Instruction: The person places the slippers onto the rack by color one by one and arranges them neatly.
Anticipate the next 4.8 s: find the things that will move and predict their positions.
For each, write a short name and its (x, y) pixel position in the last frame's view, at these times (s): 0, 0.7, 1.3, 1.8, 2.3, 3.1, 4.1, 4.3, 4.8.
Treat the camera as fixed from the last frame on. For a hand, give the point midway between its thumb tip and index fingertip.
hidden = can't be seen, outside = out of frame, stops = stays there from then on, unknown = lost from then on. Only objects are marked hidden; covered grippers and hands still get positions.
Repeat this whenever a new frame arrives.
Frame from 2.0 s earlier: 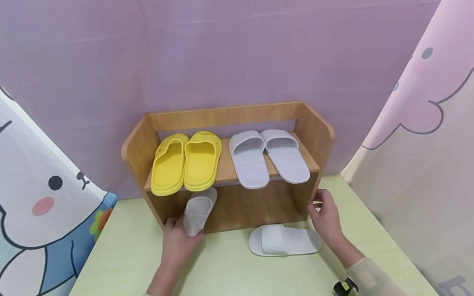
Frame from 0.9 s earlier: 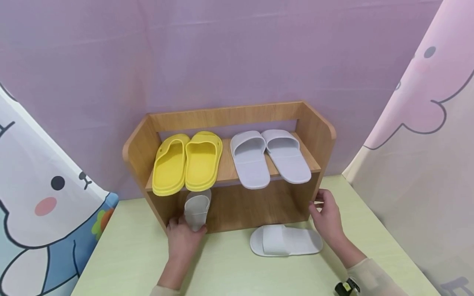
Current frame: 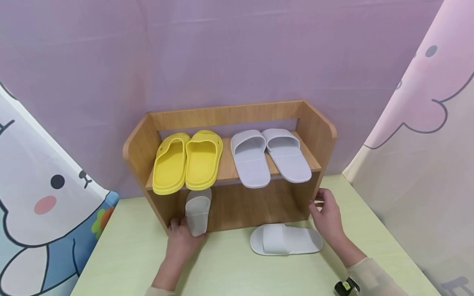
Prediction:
left hand: (194, 227) (195, 229) (189, 230) (166, 229) (157, 220) stops

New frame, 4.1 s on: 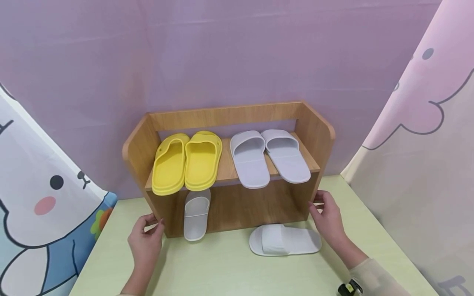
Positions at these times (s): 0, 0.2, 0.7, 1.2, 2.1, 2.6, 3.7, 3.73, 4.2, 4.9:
white slipper: (285, 240) (285, 240) (285, 240) (285, 240) (285, 240) (284, 240) (273, 247) (272, 247) (265, 236) (252, 211)
right hand: (311, 200) (312, 204) (308, 218) (296, 233) (296, 243) (294, 245) (286, 247) (286, 247) (280, 238) (266, 218)

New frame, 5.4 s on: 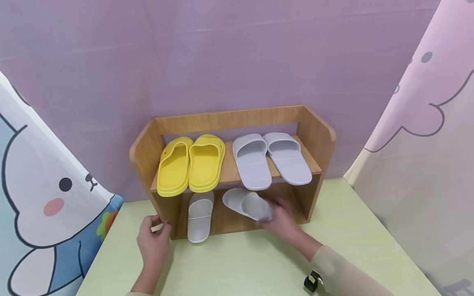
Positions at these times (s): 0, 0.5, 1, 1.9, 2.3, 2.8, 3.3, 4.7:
white slipper: (247, 205) (241, 201) (237, 201) (234, 202) (234, 203) (234, 206) (231, 210) (224, 212)
right hand: (259, 212) (252, 208) (247, 208) (244, 212) (243, 212) (242, 220) (237, 225) (226, 225)

